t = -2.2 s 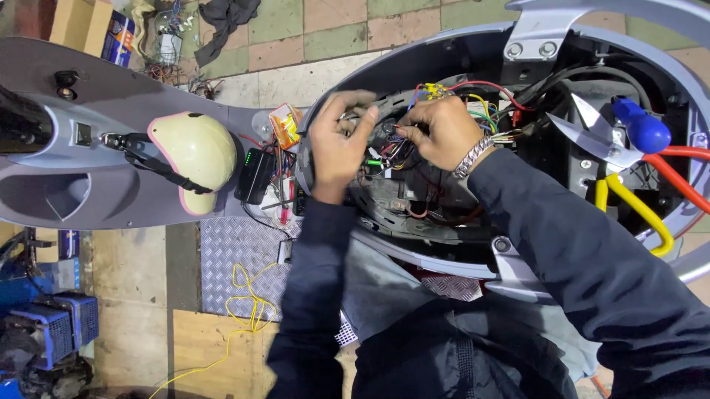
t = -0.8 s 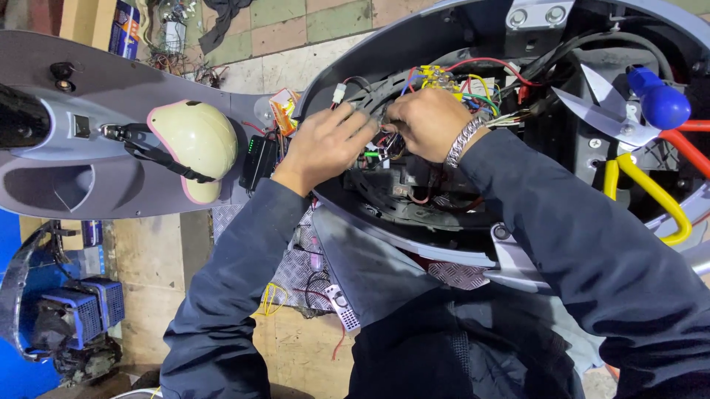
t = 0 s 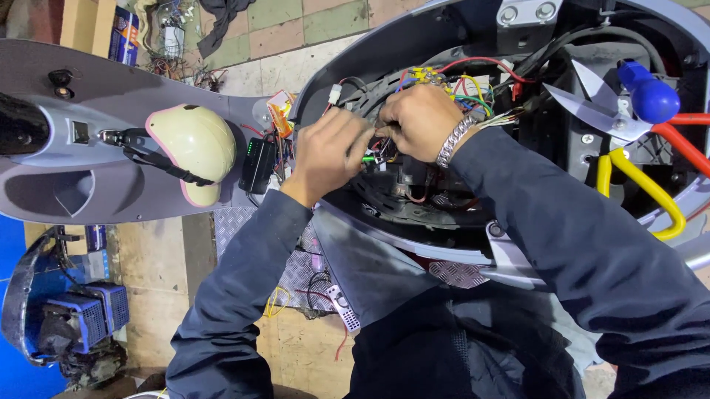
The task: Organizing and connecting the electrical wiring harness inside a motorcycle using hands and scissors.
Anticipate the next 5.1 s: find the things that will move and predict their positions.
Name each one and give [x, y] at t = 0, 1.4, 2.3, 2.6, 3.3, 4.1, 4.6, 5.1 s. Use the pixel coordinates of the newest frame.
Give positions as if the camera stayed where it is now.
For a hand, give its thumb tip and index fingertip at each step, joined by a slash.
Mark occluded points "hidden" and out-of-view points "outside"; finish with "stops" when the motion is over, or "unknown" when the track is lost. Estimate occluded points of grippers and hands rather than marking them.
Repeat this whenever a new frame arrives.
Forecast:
black controller with multicolored wiring harness: [383, 142] [378, 145] [379, 149] [380, 147] [380, 150] [384, 151] [388, 127] [399, 98]
white plug with pale wires: [498, 119] [498, 119] [498, 119] [498, 119] [498, 119] [498, 119] [498, 119] [475, 108]
left hand: [370, 128]/[368, 128] [358, 135]/[362, 145] [364, 132]/[352, 136] [360, 142]/[365, 136] [367, 129]/[363, 133] [375, 128]/[373, 130] [387, 127]/[379, 106] [392, 79]/[396, 70]
right hand: [385, 128]/[394, 128] [383, 132]/[388, 135] [382, 135]/[386, 138] [389, 134]/[387, 140] [384, 134]/[389, 137] [388, 128]/[390, 130] [375, 115]/[386, 112] [481, 119]/[479, 111]

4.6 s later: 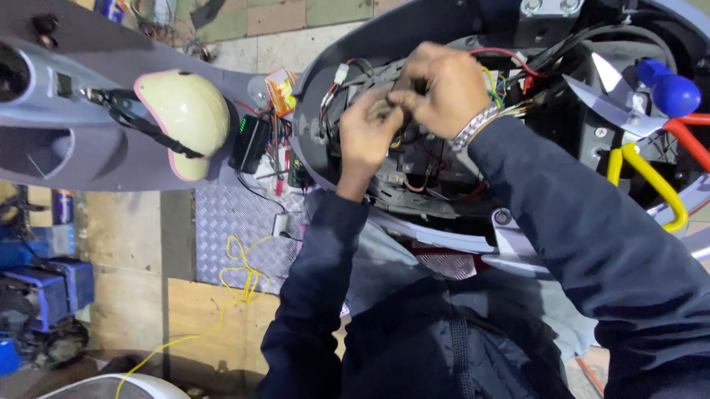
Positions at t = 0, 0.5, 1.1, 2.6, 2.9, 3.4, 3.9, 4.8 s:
black controller with multicolored wiring harness: [402, 109] [419, 78] [389, 65] [381, 67] [383, 65] [384, 67] [385, 67] [392, 62]
white plug with pale wires: [510, 111] [490, 98] [487, 89] [482, 78] [480, 78] [473, 78] stops
left hand: [399, 109]/[393, 87] [415, 56]/[418, 48] [443, 79]/[449, 72] [439, 77]/[438, 72] [441, 77]/[440, 77] [443, 77]/[443, 76] [443, 77]/[443, 78] [443, 79]/[445, 73]
right hand: [391, 94]/[402, 91] [493, 110]/[492, 103] [464, 93]/[474, 99] [488, 77]/[476, 79] [486, 79]/[479, 80] [476, 79]/[476, 85] [470, 82]/[469, 78] [468, 79]/[475, 80]

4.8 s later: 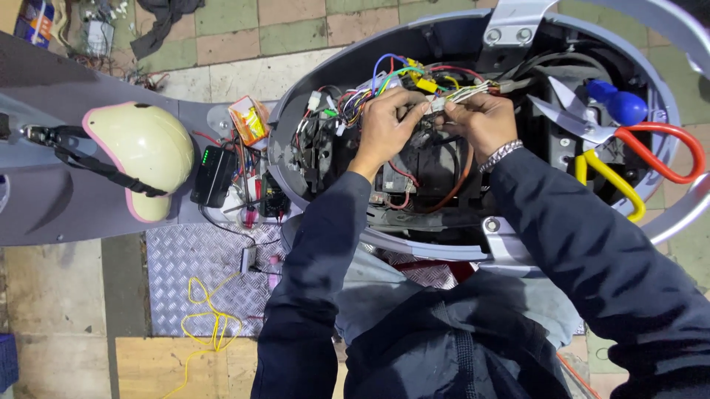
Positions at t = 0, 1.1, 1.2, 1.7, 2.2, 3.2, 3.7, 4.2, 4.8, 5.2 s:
black controller with multicolored wiring harness: [377, 89] [409, 170] [406, 154] [391, 125] [389, 133] [381, 149] [384, 171] [378, 149] [377, 127] [379, 156]
white plug with pale wires: [444, 102] [466, 153] [466, 153] [466, 153] [466, 153] [466, 153] [466, 153] [466, 153] [456, 151] [457, 171]
left hand: [427, 102]/[429, 96] [387, 181]/[387, 177] [388, 179]/[381, 157] [373, 159]/[389, 103] [364, 124]/[389, 100] [363, 130]/[373, 109] [361, 168]/[354, 143] [352, 143]/[362, 152] [341, 125]/[359, 136] [342, 160]/[354, 162]
right hand: [443, 101]/[447, 102] [500, 217]/[502, 200] [498, 218]/[498, 203] [491, 206]/[487, 194] [488, 198]/[488, 190] [484, 192]/[479, 187] [488, 193]/[483, 189] [485, 158]/[472, 150] [478, 134]/[482, 143] [478, 157]/[486, 163]

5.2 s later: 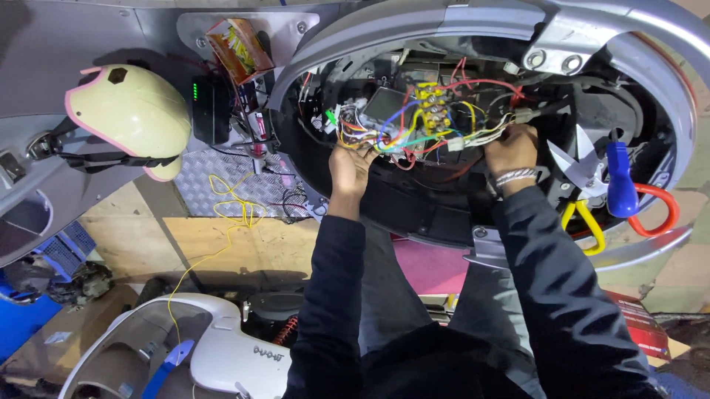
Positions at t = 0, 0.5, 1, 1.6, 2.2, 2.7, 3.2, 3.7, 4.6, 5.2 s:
black controller with multicolored wiring harness: [385, 117] [387, 124] [379, 99] [382, 83] [384, 130] stops
white plug with pale wires: [464, 142] [464, 141] [464, 115] [460, 103] [457, 94] stops
short thin black wire: hidden hidden hidden hidden [462, 107] [471, 103] [472, 100] [474, 103] [472, 120] hidden
left hand: [346, 128]/[358, 124] [350, 151]/[342, 144] [369, 125]/[359, 115] [382, 70]/[371, 72] [459, 134]/[465, 125] [475, 104]/[465, 103] [476, 96]/[463, 98] [478, 100]/[473, 101] [469, 125]/[469, 113] [271, 191]/[272, 182]
right hand: [488, 133]/[495, 133] [497, 142]/[507, 139] [498, 137]/[495, 125] [469, 125]/[470, 112] [478, 105]/[474, 95] [475, 107]/[473, 96] [475, 106]/[473, 100] [475, 109]/[474, 111] [464, 122]/[463, 118] [466, 151]/[460, 146]

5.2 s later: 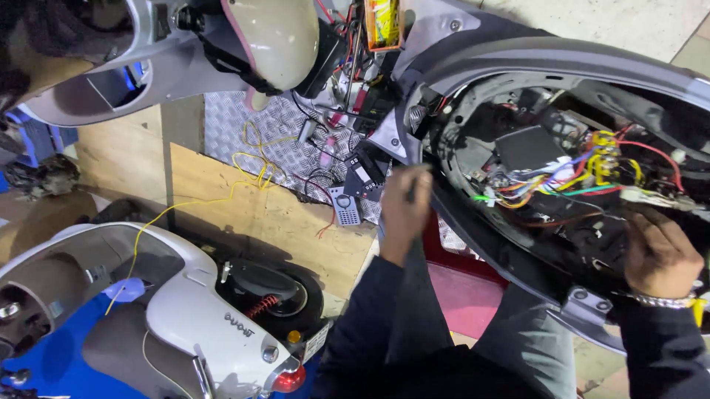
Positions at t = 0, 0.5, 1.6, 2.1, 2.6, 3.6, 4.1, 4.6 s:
small orange cardboard box: [384, 22] [384, 22] [384, 22] [383, 30] [412, 13] stops
left hand: [427, 176]/[428, 168] [363, 96]/[364, 90] [349, 106]/[348, 103] [377, 49]/[360, 48] [395, 58]/[394, 53] [376, 69]/[377, 60] [377, 64]/[380, 55] [392, 71]/[387, 65]

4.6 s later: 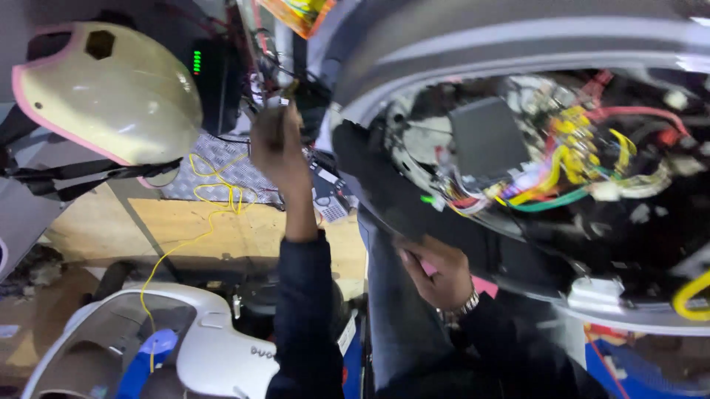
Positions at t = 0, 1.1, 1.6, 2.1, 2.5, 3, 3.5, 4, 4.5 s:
black controller with multicolored wiring harness: [494, 155] [494, 155] [494, 155] [494, 155] [452, 157] [456, 156] [458, 159] [552, 178] [552, 178]
short thin black wire: hidden hidden hidden hidden [510, 244] [511, 244] [510, 243] [562, 257] [602, 266]
left hand: [292, 111]/[282, 106] [277, 67]/[277, 56] [277, 61]/[281, 54] [469, 104]/[475, 101] [462, 95]/[462, 82] [461, 87]/[454, 81] [471, 94]/[482, 73] [517, 260]/[517, 254] [601, 274]/[600, 265]
right hand: [405, 255]/[400, 249] [412, 254]/[406, 251] [408, 256]/[403, 253] [446, 278]/[439, 275] [499, 277]/[492, 268] [503, 277]/[495, 268] [516, 274]/[508, 268] [596, 298]/[609, 274] [584, 278]/[595, 273]

